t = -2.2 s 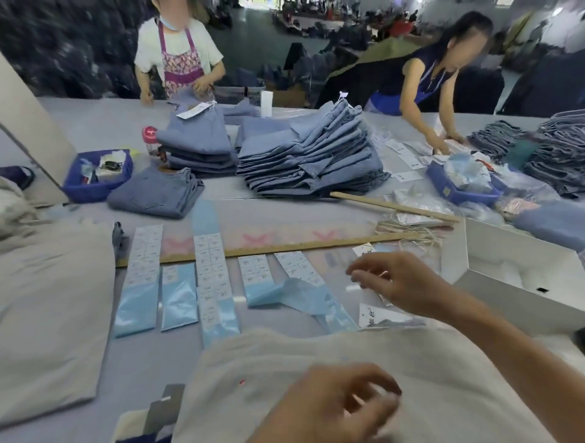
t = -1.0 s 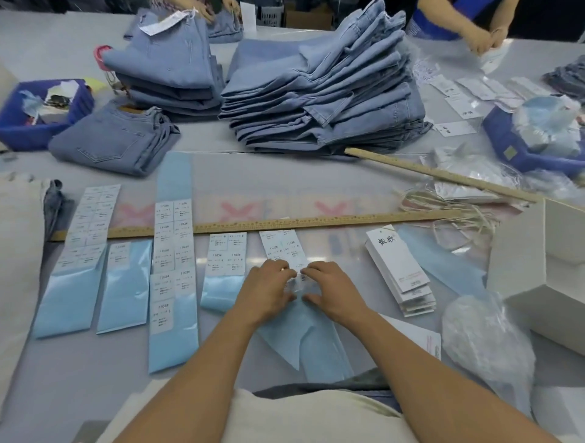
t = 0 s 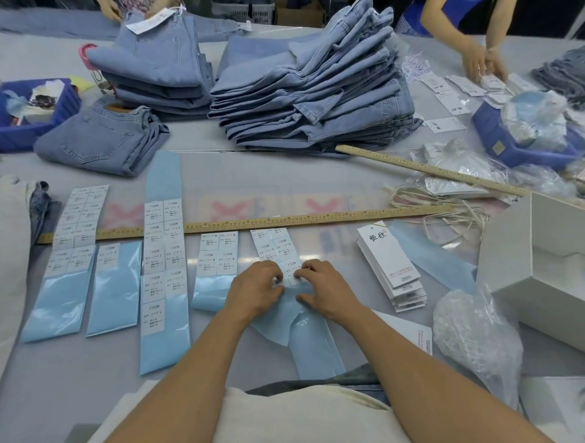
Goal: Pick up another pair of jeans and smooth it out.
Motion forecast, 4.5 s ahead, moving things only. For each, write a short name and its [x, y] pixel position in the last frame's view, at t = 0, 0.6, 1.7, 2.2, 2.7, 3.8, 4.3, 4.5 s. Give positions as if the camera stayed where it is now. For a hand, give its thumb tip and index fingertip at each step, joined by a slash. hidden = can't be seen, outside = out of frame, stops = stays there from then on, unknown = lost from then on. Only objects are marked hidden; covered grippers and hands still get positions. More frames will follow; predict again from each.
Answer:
white hang tag with black calligraphy: [409, 333] [409, 333] [409, 333] [413, 347] [422, 336] [581, 390] hidden hidden
small white size sticker: [291, 276] [290, 274] [306, 240] [487, 238] [463, 287] [440, 350] [408, 398] [423, 410]
left hand: [282, 281]/[280, 276] [278, 273]/[275, 277] [283, 271]/[288, 257] [370, 346]/[374, 303] [376, 331]/[380, 296] [375, 218]/[382, 193] [370, 227]/[384, 215] [403, 236]/[402, 201]
right hand: [297, 294]/[296, 273] [298, 295]/[296, 273] [308, 249]/[310, 248] [488, 250]/[492, 250] [463, 295]/[463, 297] [444, 345]/[447, 352] [403, 384]/[413, 392] [423, 398]/[424, 396]

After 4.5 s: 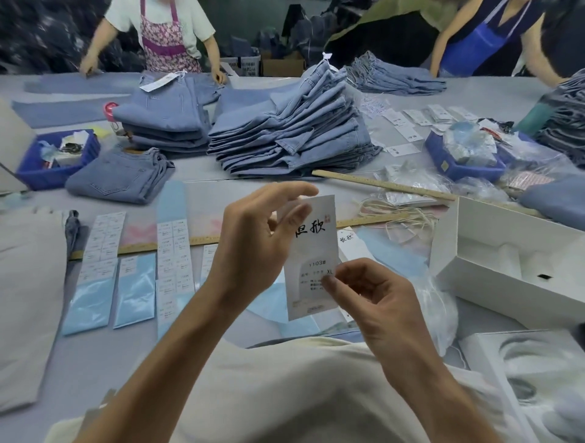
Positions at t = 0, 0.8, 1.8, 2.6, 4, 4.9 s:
white hang tag with black calligraphy: [311, 257] [275, 293] [273, 284] [254, 330] outside hidden
small white size sticker: [319, 276] [317, 274] [311, 285] [293, 313] [503, 391] [417, 351]
white tag string: hidden hidden hidden hidden outside [410, 387]
left hand: [307, 200]/[310, 188] [300, 274]/[297, 267] [299, 276]/[299, 268] [287, 271]/[288, 269] [495, 380]/[495, 351] [448, 337]/[468, 379]
right hand: [325, 279]/[329, 283] [328, 274]/[324, 277] [315, 288]/[319, 291] [298, 316]/[302, 316] outside [432, 410]/[437, 405]

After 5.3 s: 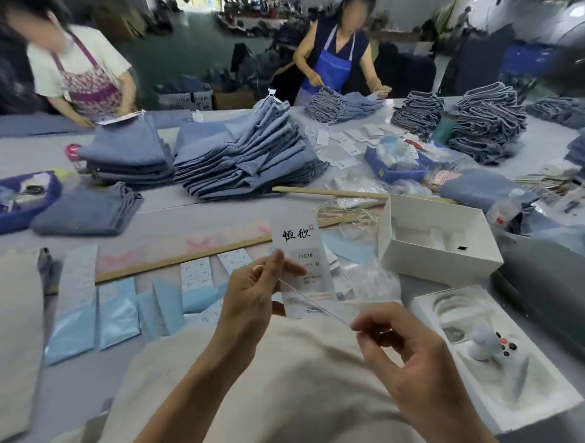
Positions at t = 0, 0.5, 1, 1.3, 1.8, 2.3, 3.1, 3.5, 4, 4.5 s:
white hang tag with black calligraphy: [303, 265] [313, 254] [294, 318] [289, 298] [253, 324] [248, 333] [258, 339] [326, 312] [531, 350] [496, 346]
small white size sticker: [307, 268] hidden hidden hidden [253, 332] [250, 339] [296, 328] [324, 322] hidden hidden
white tag string: [315, 304] [311, 309] [306, 314] [303, 317] [300, 270] [281, 272] [271, 276] [351, 211] outside [350, 341]
beige jeans: [292, 384] [292, 384] [292, 384] [292, 384] [292, 384] [292, 384] [292, 384] [292, 384] [292, 384] [285, 436]
left hand: [280, 248]/[307, 273] [293, 282]/[309, 289] [279, 304]/[297, 311] [291, 321]/[289, 317] [261, 303]/[251, 273] [251, 298]/[219, 252] [255, 282]/[248, 264] [347, 220]/[356, 211] [348, 252]/[340, 239] [240, 328]/[234, 329]
right hand: [358, 339]/[355, 330] [302, 285]/[286, 273] [283, 306]/[276, 304] [292, 308]/[289, 311] [285, 278]/[288, 282] [267, 276]/[271, 283] [262, 284]/[264, 283] [371, 239]/[376, 209] outside [382, 355]/[380, 357]

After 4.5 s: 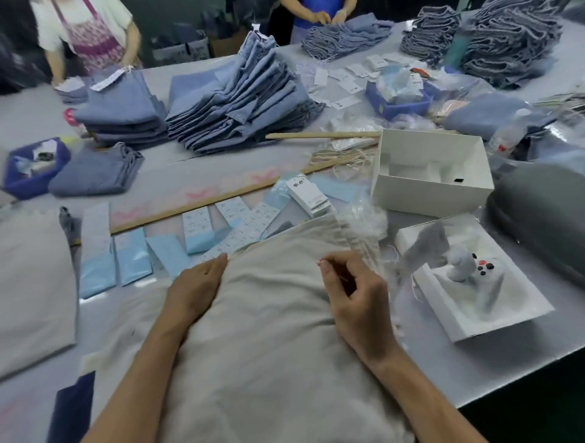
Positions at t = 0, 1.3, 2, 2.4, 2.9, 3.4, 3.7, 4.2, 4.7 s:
white hang tag with black calligraphy: [425, 247] hidden hidden hidden hidden [448, 277] [450, 286] [453, 302] [456, 320]
white tag string: [322, 264] hidden [397, 318] [401, 314] [404, 287] [407, 253] [397, 267] [387, 255] [451, 271]
beige jeans: [265, 338] [359, 356] [362, 362] [349, 363] [343, 357] [380, 341] stops
left hand: [222, 256]/[222, 260] [396, 309]/[386, 302] [384, 302]/[370, 301] [397, 307]/[400, 312] [391, 300]/[397, 300] [394, 210]/[399, 209] [418, 231]/[417, 226] [405, 233]/[404, 231] [434, 261]/[447, 252]
right hand: [327, 262]/[323, 263] [412, 319]/[408, 321] [397, 320]/[404, 320] [393, 319]/[399, 322] [395, 304]/[392, 303] [443, 310]/[443, 295] [404, 293]/[403, 275] [403, 291]/[405, 287] [467, 270]/[466, 267]

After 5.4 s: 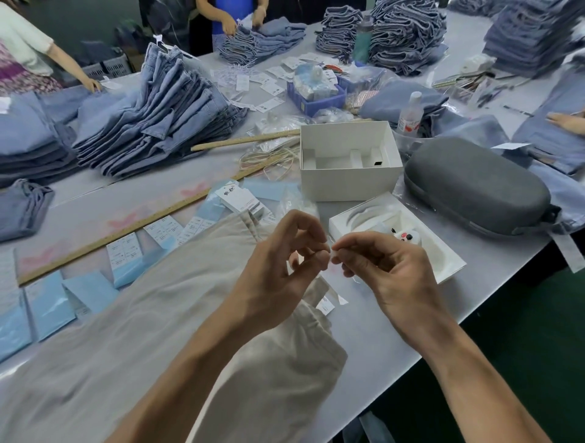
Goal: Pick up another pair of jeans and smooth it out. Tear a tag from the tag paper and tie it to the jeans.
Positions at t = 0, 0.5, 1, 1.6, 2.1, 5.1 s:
white hang tag with black calligraphy: [336, 297] [337, 297] [339, 296] [342, 308] [338, 309] hidden
white tag string: [330, 255] [328, 253] [326, 250] [329, 264] [325, 266] hidden
left hand: [329, 254]/[319, 242] [324, 252]/[314, 240] [324, 249]/[314, 238] [328, 257]/[317, 241] [333, 260]/[319, 255] unknown
right hand: [340, 255]/[334, 247] [336, 253]/[330, 243] [338, 250]/[332, 240] [332, 260]/[330, 247] [331, 262]/[327, 256] unknown

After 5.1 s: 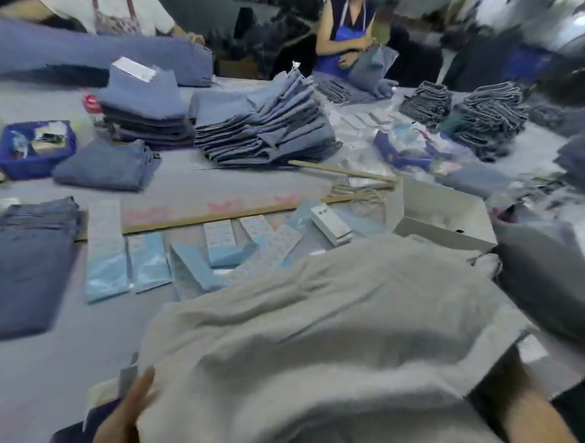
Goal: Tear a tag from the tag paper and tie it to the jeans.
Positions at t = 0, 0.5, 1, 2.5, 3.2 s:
beige jeans: hidden [338, 365] [363, 389] [562, 353] [528, 346]

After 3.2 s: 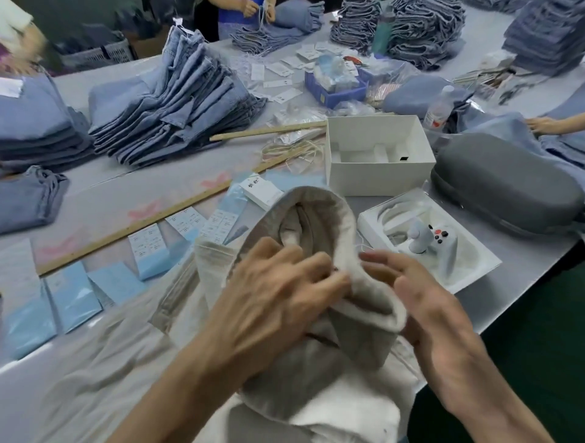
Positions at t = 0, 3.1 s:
beige jeans: [265, 356] [194, 283]
left hand: [339, 288]/[338, 283] [190, 234]/[193, 237]
right hand: [393, 283]/[360, 256] [246, 243]/[253, 246]

